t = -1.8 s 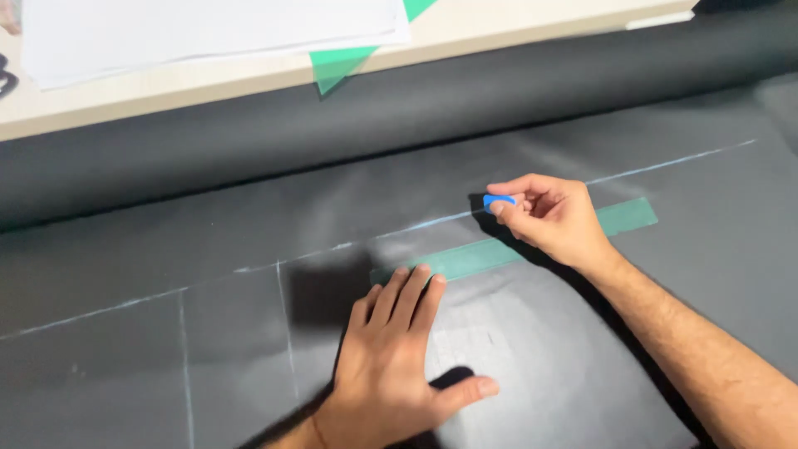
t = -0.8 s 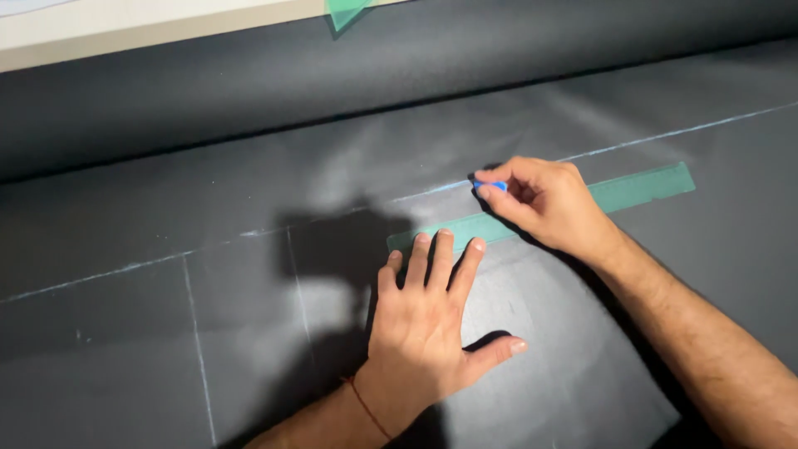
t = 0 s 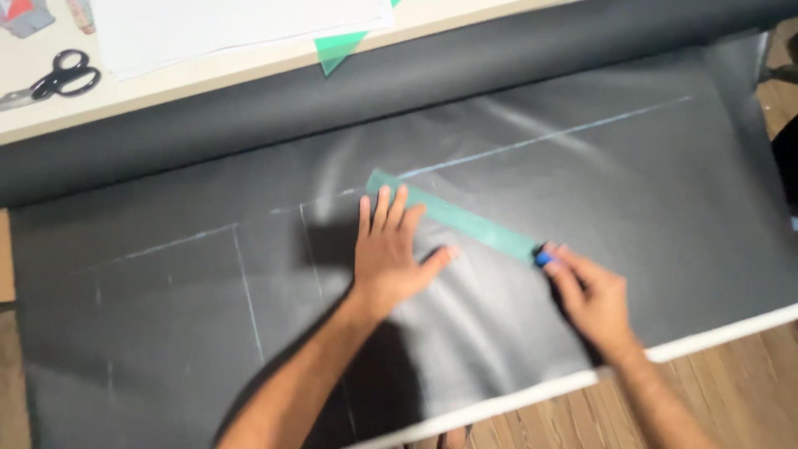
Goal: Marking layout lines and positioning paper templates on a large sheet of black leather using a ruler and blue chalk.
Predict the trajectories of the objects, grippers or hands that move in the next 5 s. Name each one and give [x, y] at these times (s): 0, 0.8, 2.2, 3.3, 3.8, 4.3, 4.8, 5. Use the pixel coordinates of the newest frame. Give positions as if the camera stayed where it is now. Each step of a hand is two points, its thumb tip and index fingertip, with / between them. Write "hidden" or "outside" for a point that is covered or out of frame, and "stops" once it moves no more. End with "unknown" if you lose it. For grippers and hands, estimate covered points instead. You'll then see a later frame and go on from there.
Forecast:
translucent green straight ruler: [464, 222] [452, 281] [451, 280] [448, 277] [449, 270] [451, 272] [424, 338] [457, 365]
blue tailor's chalk: [545, 258] [534, 240] [445, 176] [541, 364] [492, 324] [528, 415] outside outside
left hand: [451, 256]/[420, 209] [446, 278]/[424, 186] [447, 278]/[422, 184] [471, 358]/[446, 255] [470, 360]/[446, 259] [476, 364]/[446, 260] [458, 426]/[423, 331] [500, 436]/[450, 357]
right hand: [545, 270]/[545, 255] [537, 246]/[540, 236] [436, 180]/[439, 176] [541, 370]/[542, 351] [493, 328]/[484, 317] [519, 418]/[512, 409] outside outside

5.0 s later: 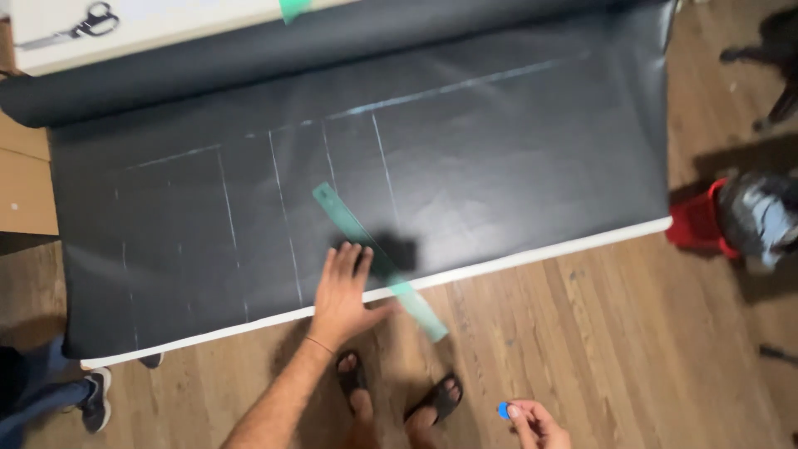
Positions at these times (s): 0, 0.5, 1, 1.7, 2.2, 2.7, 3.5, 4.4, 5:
translucent green straight ruler: [380, 262] [480, 146] [476, 146] [474, 142] [472, 137] [471, 136] [470, 135] [458, 89] [458, 89]
blue tailor's chalk: [504, 410] [536, 192] [525, 154] [564, 126] [444, 130] [449, 132] [447, 129] [467, 73] [464, 72]
left hand: [402, 307]/[369, 249] [507, 201]/[468, 154] [480, 201]/[443, 153] [486, 199]/[450, 155] [484, 196]/[450, 150] [482, 197]/[450, 148] [478, 193]/[448, 147] [471, 145]/[438, 103] [470, 146]/[439, 104]
right hand: [513, 408]/[506, 407] [543, 186]/[541, 190] [531, 150]/[528, 152] [571, 124]/[569, 127] [444, 128]/[439, 123] [442, 137]/[443, 134] [440, 132]/[442, 131] [470, 66]/[471, 64] [467, 69]/[467, 63]

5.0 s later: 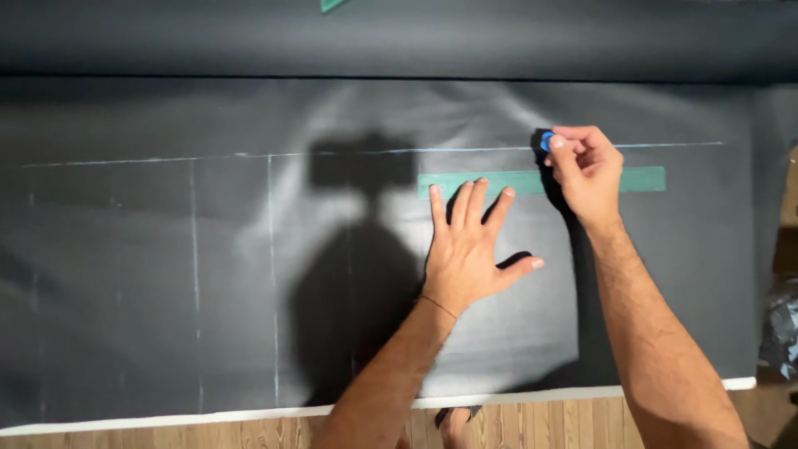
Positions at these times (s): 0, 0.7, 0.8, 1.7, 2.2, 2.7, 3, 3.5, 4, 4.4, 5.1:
translucent green straight ruler: [542, 182] [540, 183] [540, 182] [542, 230] [549, 355] [545, 358] [546, 357] [543, 352] [543, 352] [543, 352] [485, 369]
blue tailor's chalk: [547, 141] [501, 161] [501, 164] [597, 193] [597, 313] [596, 309] [541, 308] [509, 312] [509, 312] [508, 309] [597, 379]
left hand: [539, 265]/[509, 191] [540, 259]/[508, 190] [539, 258]/[509, 191] [539, 299]/[511, 242] [542, 426]/[514, 363] [538, 419]/[516, 363] [535, 417]/[519, 364] [531, 410]/[517, 361] [530, 410]/[516, 361] [528, 411]/[515, 362] [494, 378]/[465, 323]
right hand: [553, 140]/[553, 129] [499, 166]/[497, 158] [497, 169]/[496, 160] [601, 198]/[603, 191] [604, 318]/[605, 309] [604, 312]/[609, 303] [539, 310]/[541, 299] [507, 317]/[506, 304] [504, 316]/[507, 309] [512, 311]/[514, 304] [603, 385]/[605, 368]

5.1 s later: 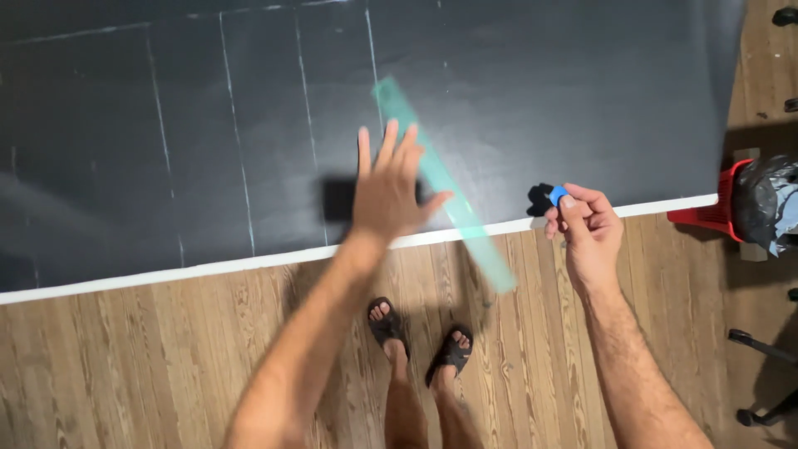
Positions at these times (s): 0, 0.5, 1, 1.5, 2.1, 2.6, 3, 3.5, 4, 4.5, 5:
translucent green straight ruler: [444, 185] [444, 159] [441, 150] [439, 150] [438, 150] [436, 150] [435, 148] [437, 148] [439, 145] [436, 135] [430, 100]
blue tailor's chalk: [559, 196] [526, 145] [454, 55] [450, 55] [452, 51] [447, 55] [445, 54] [454, 73] [485, 249] [504, 119] outside
left hand: [453, 192]/[421, 140] [447, 186]/[436, 104] [448, 182]/[432, 90] [446, 183]/[429, 90] [445, 182]/[428, 88] [444, 182]/[427, 88] [443, 181]/[428, 88] [442, 180]/[429, 87] [445, 180]/[430, 84] [441, 160]/[428, 66] [438, 132]/[421, 37]
right hand: [564, 198]/[566, 186] [530, 146]/[532, 138] [455, 53]/[452, 52] [447, 53]/[446, 49] [455, 46]/[451, 44] [444, 52]/[444, 52] [445, 54]/[445, 53] [449, 71]/[452, 78] [479, 248]/[474, 243] [505, 118]/[505, 121] outside/[450, 4]

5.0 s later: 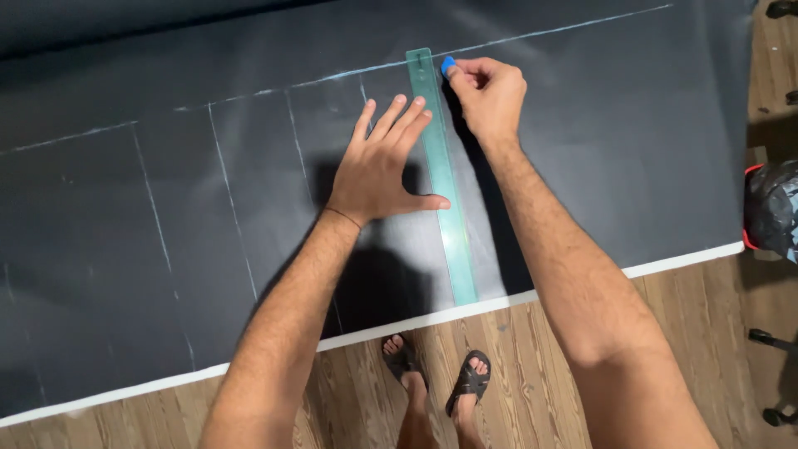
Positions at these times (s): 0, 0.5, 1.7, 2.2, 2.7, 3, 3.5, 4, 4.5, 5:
translucent green straight ruler: [441, 177] [442, 172] [441, 183] [529, 218] [573, 66] [575, 64] [569, 71] [567, 58] stops
blue tailor's chalk: [449, 65] [439, 46] [527, 300] [639, 349] [664, 87] [650, 79] [656, 78] [548, 43] [537, 33] [528, 51]
left hand: [453, 210]/[427, 113] [452, 211]/[428, 113] [453, 214]/[419, 129] [533, 236]/[494, 168] [569, 163]/[512, 86] [584, 144]/[527, 79] [579, 147]/[526, 81] [582, 147]/[529, 74] stops
right hand: [452, 66]/[452, 69] [441, 50]/[441, 42] [540, 314]/[531, 298] [647, 357]/[636, 345] [662, 96]/[663, 95] [656, 83]/[650, 78] [662, 82]/[665, 78] [555, 44]/[545, 30] [535, 37]/[529, 29] [526, 58]/[517, 54]

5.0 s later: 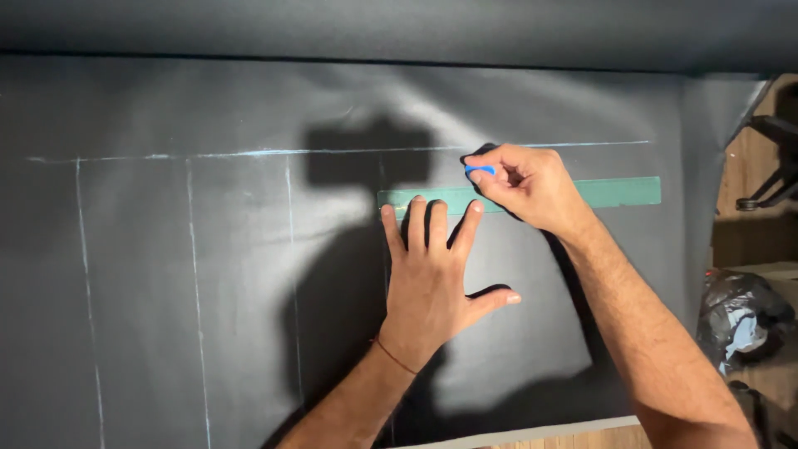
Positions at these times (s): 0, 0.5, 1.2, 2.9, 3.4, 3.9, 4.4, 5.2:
translucent green straight ruler: [519, 197] [519, 195] [523, 323] hidden hidden hidden hidden hidden
blue tailor's chalk: [480, 170] [480, 172] [515, 264] [690, 304] [635, 354] [557, 396] [546, 334] [538, 336]
green triangular set square: hidden hidden hidden outside [486, 365] [475, 354] [464, 339] [459, 326]
left hand: [516, 299]/[473, 205] [518, 299]/[471, 204] [519, 417]/[474, 327] [516, 19]/outside [600, 439]/[608, 420] outside/[455, 387] [501, 430]/[482, 335] [481, 427]/[483, 342]
right hand: [477, 177]/[468, 169] [476, 171]/[470, 166] [520, 255]/[518, 253] [675, 305]/[654, 301] [650, 359]/[629, 333] [534, 426]/[548, 382] [537, 350]/[538, 326] [529, 347]/[530, 327]

